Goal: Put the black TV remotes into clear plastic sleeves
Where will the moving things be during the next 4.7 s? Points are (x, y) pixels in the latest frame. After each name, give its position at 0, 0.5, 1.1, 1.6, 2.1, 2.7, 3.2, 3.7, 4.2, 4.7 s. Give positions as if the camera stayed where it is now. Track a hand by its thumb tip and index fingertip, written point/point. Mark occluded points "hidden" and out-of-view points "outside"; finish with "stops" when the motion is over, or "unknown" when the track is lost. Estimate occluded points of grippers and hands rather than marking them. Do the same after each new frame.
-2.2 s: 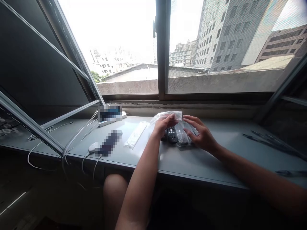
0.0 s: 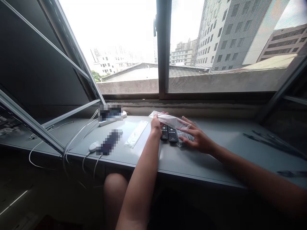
clear plastic sleeve: (170, 120) (171, 125) (171, 121) (170, 122) (170, 123) (166, 118) (165, 117) (164, 119) (161, 119) (156, 119)
left hand: (157, 113)/(164, 112) (153, 114)/(158, 113) (154, 113)/(160, 112) (152, 114)/(159, 113) (149, 115)/(156, 113) (150, 108)/(158, 109) (173, 113)/(171, 111) (170, 114)/(168, 113) (166, 113)/(165, 114) (155, 112)/(155, 113)
right hand: (180, 139)/(174, 129) (180, 140)/(173, 128) (181, 139)/(176, 125) (181, 139)/(176, 121) (181, 139)/(175, 124) (181, 138)/(178, 121) (180, 139)/(174, 125) (180, 140)/(173, 128) (180, 139)/(175, 125) (176, 149)/(169, 136)

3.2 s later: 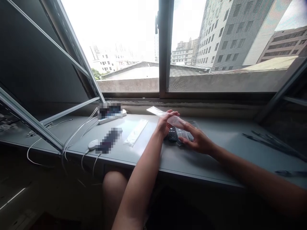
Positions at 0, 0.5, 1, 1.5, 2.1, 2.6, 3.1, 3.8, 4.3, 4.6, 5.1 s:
black TV remote: (172, 132) (172, 132) (172, 132) (172, 131) (173, 133) (178, 131) (183, 126) (193, 118) (187, 119) stops
clear plastic sleeve: (166, 116) (164, 118) (162, 118) (156, 118) stops
left hand: (174, 112)/(172, 110) (170, 113)/(168, 112) (166, 112)/(165, 113) (155, 110)/(155, 112) (159, 110)/(159, 112) stops
right hand: (180, 138)/(174, 124) (180, 139)/(174, 127) (180, 138)/(175, 124) (176, 148)/(169, 135) (177, 144)/(170, 136) (181, 133)/(174, 129) (187, 122)/(181, 123) (187, 127)/(186, 119) (192, 117)/(182, 122) (189, 121)/(185, 122) (191, 119)/(186, 118)

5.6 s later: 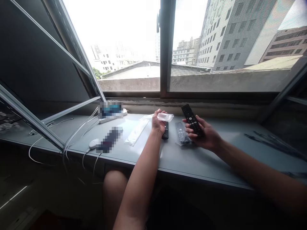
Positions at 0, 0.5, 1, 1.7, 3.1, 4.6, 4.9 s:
black TV remote: (192, 121) (192, 123) (193, 123) (191, 121) (185, 124) (182, 129) (175, 130)
clear plastic sleeve: (158, 117) (158, 117) (158, 117) (158, 117) (156, 116) (163, 109) (159, 110)
left hand: (160, 110)/(160, 111) (160, 109)/(160, 110) (160, 109)/(160, 111) (160, 109)/(160, 110) (153, 108)/(155, 109) (178, 112)/(180, 108) (169, 109)/(169, 107)
right hand: (194, 118)/(186, 118) (193, 120)/(186, 117) (194, 118)/(185, 118) (186, 127)/(189, 120) (187, 124)/(182, 121) (183, 126)/(181, 117) (178, 136)/(180, 141)

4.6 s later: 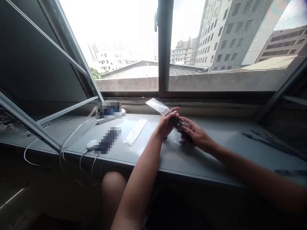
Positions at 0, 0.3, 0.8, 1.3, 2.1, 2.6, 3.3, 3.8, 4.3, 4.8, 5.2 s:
black TV remote: (181, 128) (173, 130) (174, 129) (171, 125) (173, 124) (170, 127) (172, 123) (168, 127) (170, 123) (169, 121) (172, 121)
clear plastic sleeve: (162, 109) (158, 110) (162, 107) (161, 108) (167, 113) (164, 119) (169, 116) (165, 122) (167, 120) (167, 119) (170, 120)
left hand: (177, 112)/(178, 108) (168, 109)/(168, 107) (174, 109)/(174, 107) (164, 106)/(167, 104) (175, 110)/(177, 107) (166, 108)/(166, 104) (174, 109)/(175, 106) (161, 106)/(162, 105) (168, 108)/(169, 106) (167, 107)/(168, 105) (172, 107)/(173, 106)
right hand: (181, 126)/(179, 117) (177, 136)/(178, 141) (175, 136)/(174, 136) (176, 138)/(175, 139) (176, 134)/(176, 136) (174, 138)/(174, 137) (176, 135)/(174, 138) (173, 139)/(176, 145) (178, 132)/(180, 140) (177, 132)/(177, 139) (177, 131)/(175, 141)

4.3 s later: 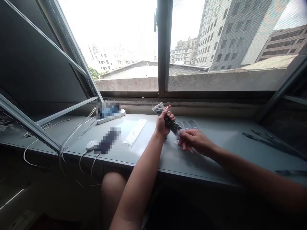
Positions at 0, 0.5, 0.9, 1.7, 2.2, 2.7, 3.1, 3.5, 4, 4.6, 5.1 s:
black TV remote: (170, 123) (169, 121) (172, 121) (172, 125) (171, 125) (177, 119) (175, 118) (180, 123) (189, 119) (184, 115) (179, 116)
clear plastic sleeve: (167, 120) (167, 119) (170, 120) (171, 124) (171, 125) (177, 119) (175, 118) (180, 123) (189, 119) (184, 115) (179, 116)
left hand: (168, 108)/(169, 106) (167, 107)/(168, 105) (173, 107)/(174, 106) (169, 108)/(170, 105) (163, 108)/(165, 105) (176, 108)/(183, 112) (176, 107)/(179, 112) (184, 114)/(184, 118) (187, 119)/(190, 121) (182, 115)/(184, 117) (180, 115)/(174, 104)
right hand: (178, 132)/(180, 140) (178, 132)/(177, 139) (177, 131)/(175, 141) (175, 136)/(174, 149) (176, 138)/(174, 150) (178, 136)/(172, 140) (177, 140)/(171, 142) (180, 139)/(180, 143) (184, 128)/(181, 128) (188, 121)/(186, 120) (180, 129)/(181, 120)

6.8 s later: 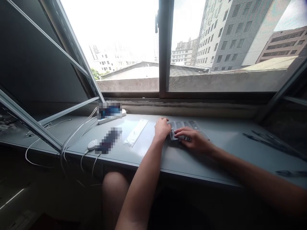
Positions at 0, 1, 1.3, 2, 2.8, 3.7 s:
clear plastic sleeve: (136, 132) (136, 132) (138, 130) (186, 116) (174, 115) (165, 116)
left hand: (169, 124)/(169, 121) (158, 120)/(153, 125) (160, 119)/(155, 118) (183, 120)/(181, 107) (180, 113)/(181, 111) (173, 113)/(173, 114)
right hand: (181, 139)/(175, 139) (179, 137)/(176, 139) (179, 137)/(177, 139) (180, 131)/(183, 118) (187, 126)/(183, 125) (187, 127)/(181, 120)

